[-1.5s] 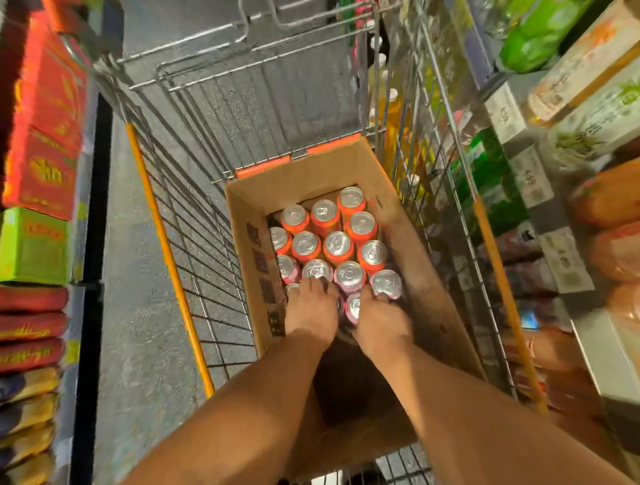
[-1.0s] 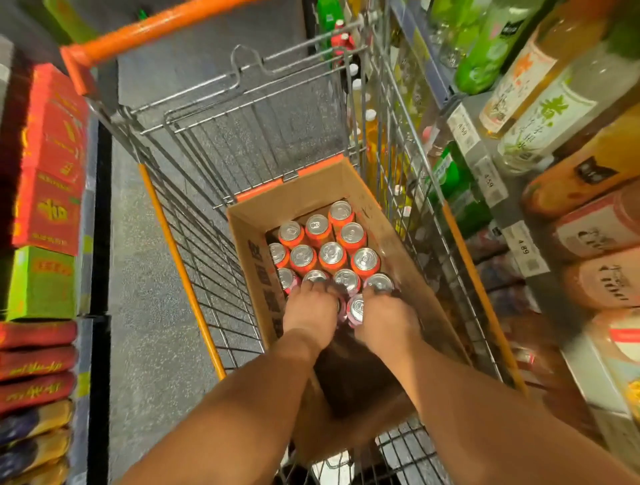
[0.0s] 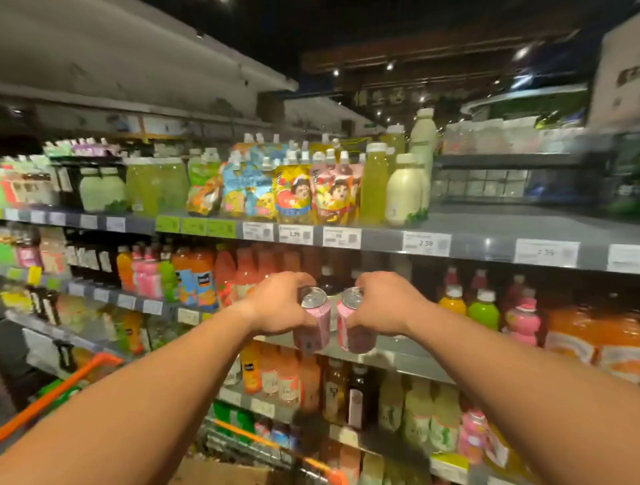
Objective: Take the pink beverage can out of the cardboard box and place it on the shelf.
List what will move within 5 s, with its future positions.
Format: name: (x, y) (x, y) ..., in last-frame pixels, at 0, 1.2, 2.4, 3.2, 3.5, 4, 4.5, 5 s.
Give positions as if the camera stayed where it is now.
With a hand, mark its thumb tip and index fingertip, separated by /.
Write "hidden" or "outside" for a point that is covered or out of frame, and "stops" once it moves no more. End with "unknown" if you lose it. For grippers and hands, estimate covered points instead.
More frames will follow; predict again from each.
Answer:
pink beverage can: (313, 318) (585, 193) (539, 196) stops
pink beverage can: (355, 320) outside (569, 200) (568, 199) (574, 194) stops
left hand: (320, 320)/(315, 286) (615, 184)/(593, 169) (549, 189)/(540, 182) (553, 191)/(538, 184) (556, 181)/(543, 156) (582, 171)/(560, 144) (412, 297)/(380, 262) outside
right hand: (341, 321)/(360, 305) outside (571, 183)/(572, 182) (572, 178)/(574, 179) (593, 164)/(587, 157) (614, 171)/(606, 164) (432, 294)/(422, 255) outside

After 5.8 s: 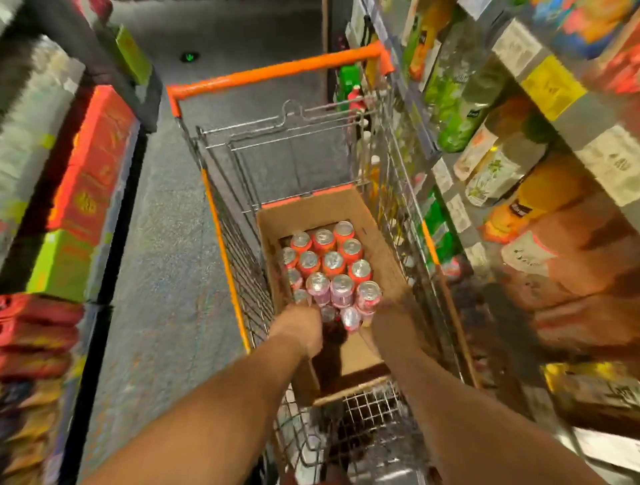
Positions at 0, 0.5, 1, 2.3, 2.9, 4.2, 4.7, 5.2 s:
pink beverage can: (302, 299) (302, 296) (300, 296) (495, 385) hidden hidden hidden hidden
pink beverage can: (368, 297) (366, 296) (365, 295) outside hidden hidden hidden hidden
left hand: (316, 337)/(310, 329) (316, 311)/(308, 300) (317, 311)/(313, 299) (490, 442)/(483, 342) unknown

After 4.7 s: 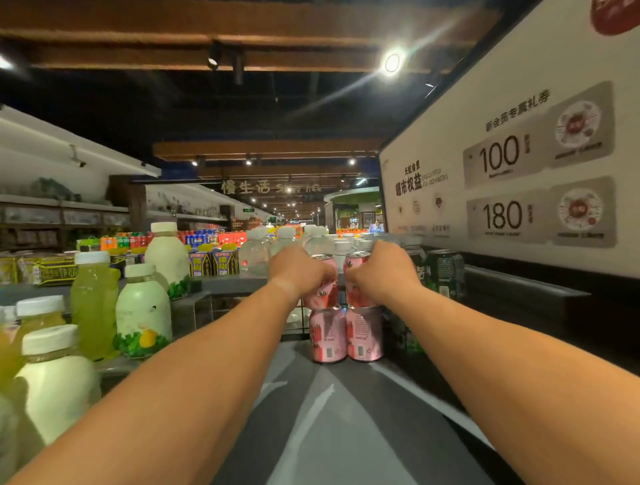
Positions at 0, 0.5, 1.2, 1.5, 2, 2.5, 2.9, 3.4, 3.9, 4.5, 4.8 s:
left hand: (333, 277)/(316, 277) (341, 278)/(325, 278) (337, 282)/(319, 263) (331, 295)/(317, 285) (302, 333)/(268, 281) unknown
right hand: (345, 271)/(365, 273) (341, 276)/(365, 275) (344, 277)/(369, 261) (352, 273)/(380, 253) (343, 342)/(382, 310) unknown

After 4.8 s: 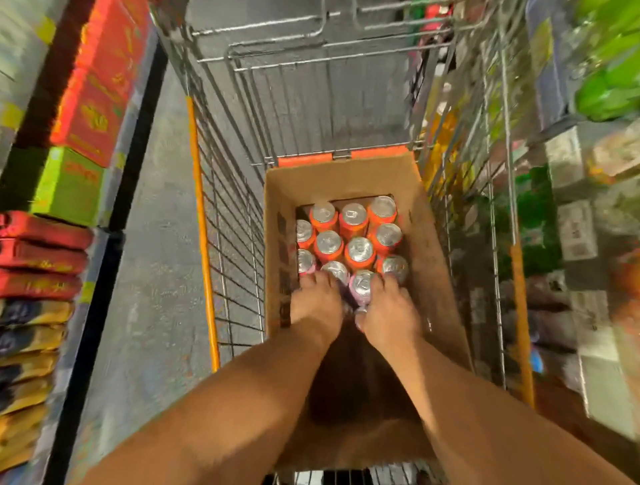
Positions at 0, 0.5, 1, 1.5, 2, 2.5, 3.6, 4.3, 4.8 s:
pink beverage can: (335, 275) (336, 277) (335, 277) (384, 356) hidden hidden hidden hidden hidden
pink beverage can: (363, 287) (360, 286) (364, 294) (397, 334) hidden hidden hidden hidden hidden
left hand: (328, 304)/(324, 277) (324, 288)/(323, 270) (328, 298)/(332, 272) (356, 335)/(360, 312) unknown
right hand: (357, 322)/(373, 290) (370, 299)/(373, 274) (360, 311)/(374, 281) (385, 340)/(424, 327) unknown

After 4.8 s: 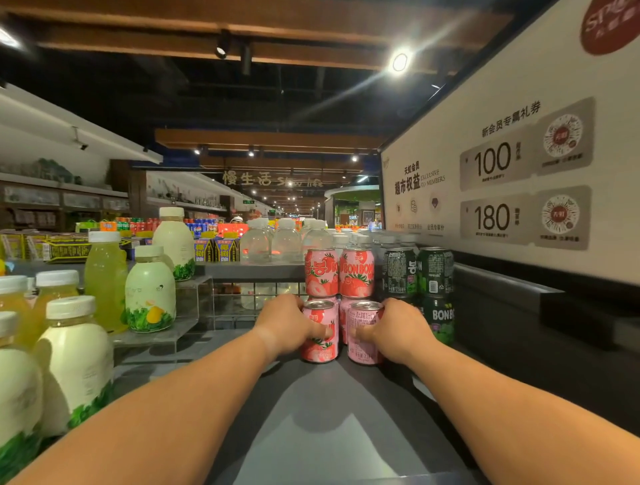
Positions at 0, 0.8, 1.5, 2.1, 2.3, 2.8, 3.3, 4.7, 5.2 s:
left hand: (331, 337)/(318, 322) (335, 335)/(314, 318) outside unknown
right hand: (355, 328)/(377, 322) (348, 327)/(381, 314) outside unknown

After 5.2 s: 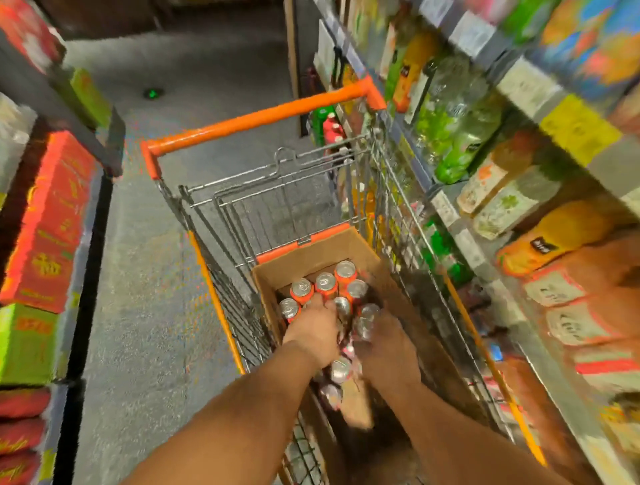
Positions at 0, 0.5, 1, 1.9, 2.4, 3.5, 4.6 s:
pink beverage can: (328, 323) (440, 285) hidden hidden hidden hidden hidden
pink beverage can: (364, 328) (622, 408) hidden hidden hidden hidden hidden
left hand: (332, 338)/(329, 309) (454, 345)/(443, 236) unknown
right hand: (356, 335)/(371, 321) (541, 386)/outside unknown

